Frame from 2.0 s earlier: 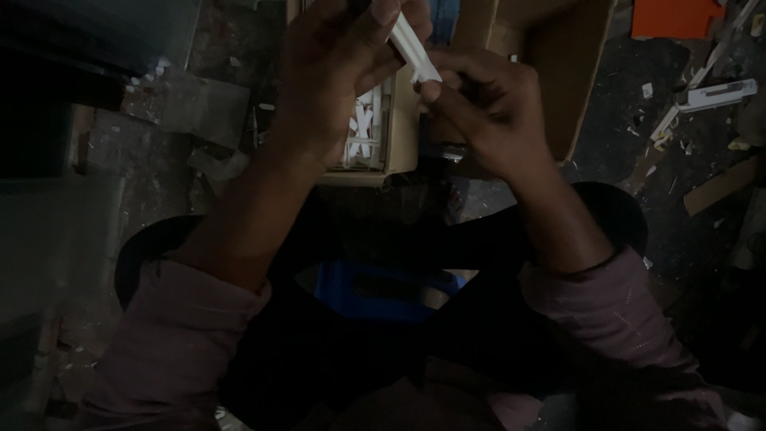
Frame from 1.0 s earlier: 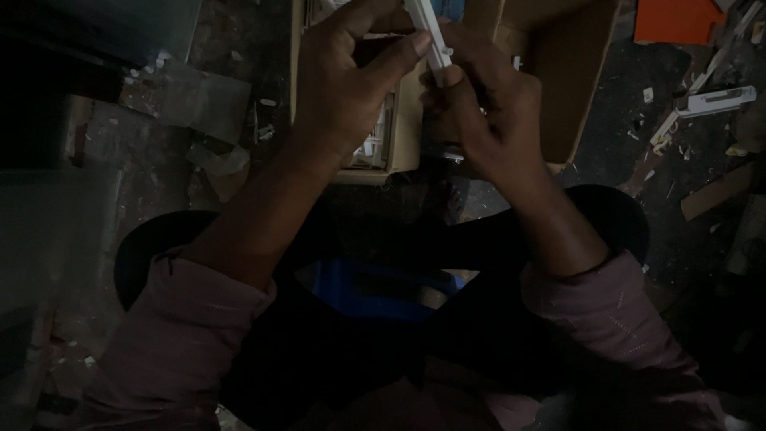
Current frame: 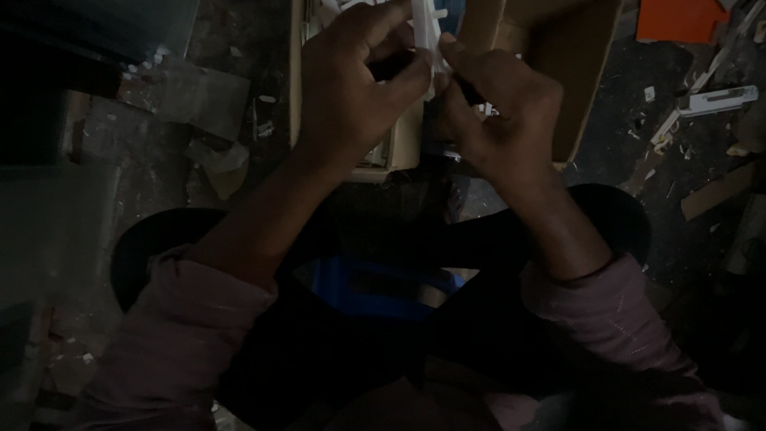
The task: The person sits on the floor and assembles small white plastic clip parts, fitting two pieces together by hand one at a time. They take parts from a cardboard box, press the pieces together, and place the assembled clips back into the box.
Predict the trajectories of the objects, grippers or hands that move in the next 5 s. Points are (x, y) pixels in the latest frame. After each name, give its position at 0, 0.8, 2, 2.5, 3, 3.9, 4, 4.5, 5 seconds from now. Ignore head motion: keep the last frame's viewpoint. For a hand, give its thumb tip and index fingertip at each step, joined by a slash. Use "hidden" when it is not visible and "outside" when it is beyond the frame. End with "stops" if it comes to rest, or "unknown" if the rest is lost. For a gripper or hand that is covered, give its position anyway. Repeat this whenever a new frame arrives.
white plastic channel piece: hidden hidden hidden hidden hidden hidden (353, 14) (401, 44) (415, 44)
left hand: (428, 55)/outside (409, 35)/(419, 21) unknown
right hand: (441, 77)/(447, 43) (463, 73)/(446, 29) (521, 57)/(506, 56) (601, 56)/(618, 40) (505, 64)/(513, 49) (451, 87)/(463, 63) (450, 84)/(459, 65) (433, 59)/(418, 49) (432, 66)/(423, 63)

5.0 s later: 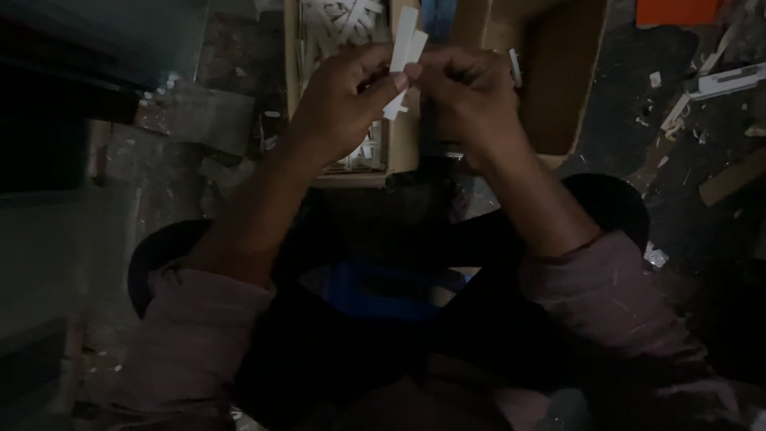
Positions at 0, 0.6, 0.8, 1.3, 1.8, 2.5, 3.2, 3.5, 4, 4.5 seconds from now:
white plastic channel piece: (401, 50) (399, 48) (403, 50) (414, 60) (428, 53) (433, 45) (438, 31) (440, 29) (434, 29) hidden
white plastic pegged piece: (406, 74) (425, 65) (424, 68) (429, 68) (435, 57) (439, 45) (442, 37) (443, 34) (438, 33) hidden
left hand: (402, 79)/(412, 55) (387, 60)/(393, 29) (391, 61)/(399, 28) (404, 71)/(414, 32) (431, 105)/(425, 34) (417, 90)/(423, 25) (402, 68)/(410, 33) (394, 54)/(407, 34) (387, 61)/(396, 42) (321, 26)/(308, 31)
right hand: (419, 70)/(411, 67) (437, 57)/(424, 53) (436, 57)/(423, 55) (438, 56)/(429, 51) (452, 46)/(443, 44) (481, 31)/outside (505, 16)/(495, 2) (497, 23)/(490, 7) (509, 20)/(505, 27) (528, 40)/(542, 20)

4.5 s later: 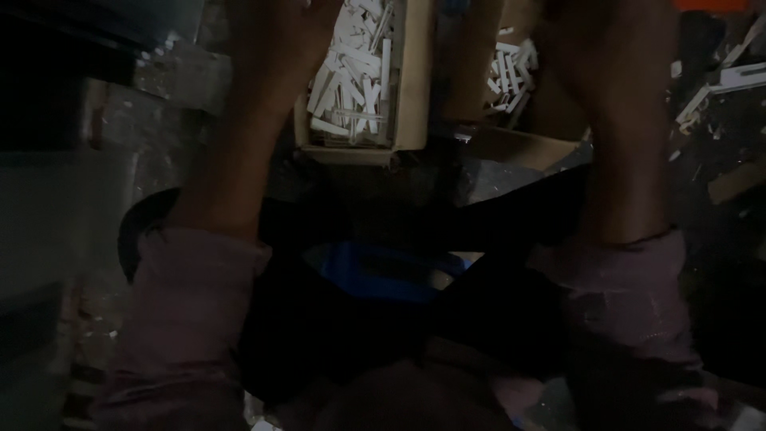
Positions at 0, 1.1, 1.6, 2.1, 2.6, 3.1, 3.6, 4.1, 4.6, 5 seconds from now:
white plastic channel piece: hidden hidden hidden hidden hidden outside (392, 21) (390, 11) outside (407, 6)
white plastic pegged piece: hidden hidden hidden hidden (368, 7) outside (407, 48) (382, 18) (433, 0) outside
right hand: (553, 14)/outside (438, 83)/(458, 49) (448, 81)/(466, 63) (492, 14)/(495, 22) (473, 5)/outside outside (420, 46)/(422, 18) (455, 22)/(457, 5) (489, 0)/(491, 1) (465, 25)/outside

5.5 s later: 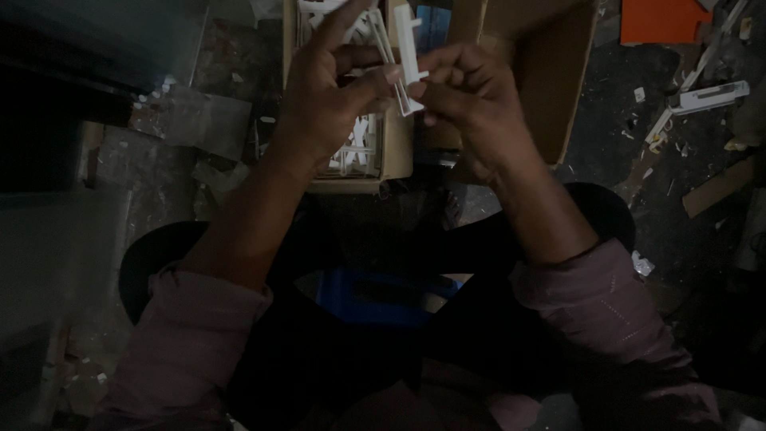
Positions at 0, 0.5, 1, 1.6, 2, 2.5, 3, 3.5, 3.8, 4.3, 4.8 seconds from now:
white plastic channel piece: (388, 60) (383, 56) (387, 64) (397, 64) (384, 43) (389, 50) (384, 50) (380, 57) (380, 47) stops
white plastic pegged piece: (408, 54) (407, 52) (403, 55) (403, 59) (390, 48) (393, 53) (388, 53) (384, 61) (384, 50) stops
left hand: (391, 74)/(369, 1) (389, 68)/(379, 29) (395, 78)/(384, 32) (394, 79)/(395, 41) (382, 60)/(383, 38) (384, 56)/(386, 36) (347, 32)/(363, 24) (347, 31)/(361, 35) (337, 28)/(352, 24) (333, 28)/(341, 24) (337, 27)/(347, 34)
right hand: (420, 85)/(418, 64) (423, 90)/(419, 57) (416, 92)/(415, 61) (411, 95)/(414, 65) (410, 96)/(406, 56) (413, 95)/(400, 62) (415, 95)/(402, 64) (412, 100)/(396, 72) (415, 93)/(398, 85) (412, 95)/(401, 91) (411, 96)/(402, 94)

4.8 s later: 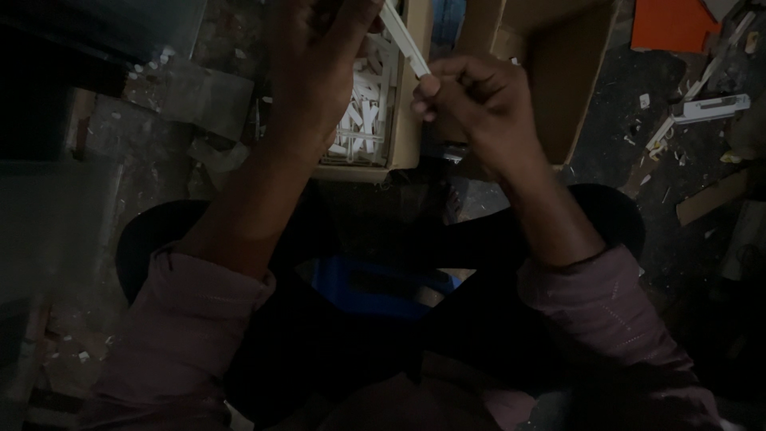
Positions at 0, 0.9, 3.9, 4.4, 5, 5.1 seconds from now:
left hand: (364, 3)/(372, 12) (375, 4)/(385, 20) (342, 10)/(338, 9) (368, 41)/(370, 40) outside (384, 13)/(377, 30)
right hand: (431, 83)/(421, 81) (421, 94)/(415, 97) (485, 88)/(491, 66) (450, 113)/(460, 89) stops

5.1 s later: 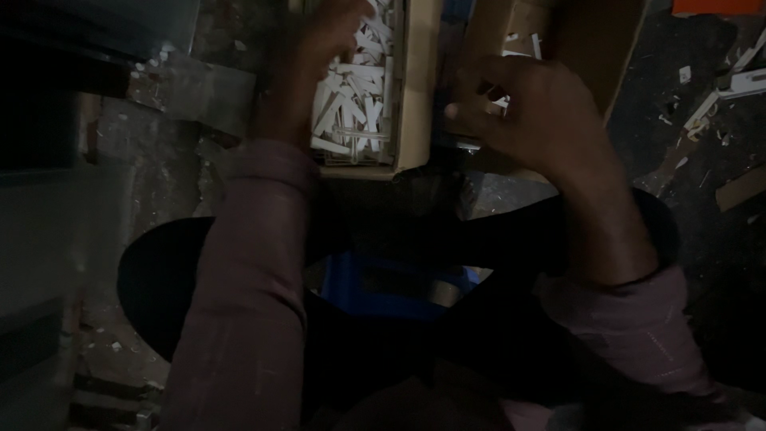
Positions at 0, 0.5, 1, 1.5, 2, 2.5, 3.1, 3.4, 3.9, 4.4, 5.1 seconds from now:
white plastic channel piece: hidden hidden (409, 7) (437, 8) outside (412, 29) (422, 46) (423, 50) (423, 58) (425, 59) (422, 41)
white plastic pegged piece: hidden hidden hidden (379, 103) (465, 18) (447, 21) (437, 22) (435, 36) (431, 49) (432, 56) (428, 43)
left hand: outside/(381, 14) (395, 65)/(378, 60) (355, 7)/(348, 26) (374, 28)/(380, 28) outside (381, 15)/outside (400, 27)/outside (408, 31)/outside (412, 35)/outside (425, 48)/outside (393, 27)/(397, 9)
right hand: (455, 111)/(472, 77) (454, 106)/(462, 73) (394, 111)/(395, 101) (389, 133)/(401, 108) (469, 68)/(462, 36) (462, 63)/(460, 50) (459, 70)/(457, 54) (453, 73)/(454, 59) (445, 81)/(450, 71) (434, 93)/(444, 76) (453, 77)/(442, 52)

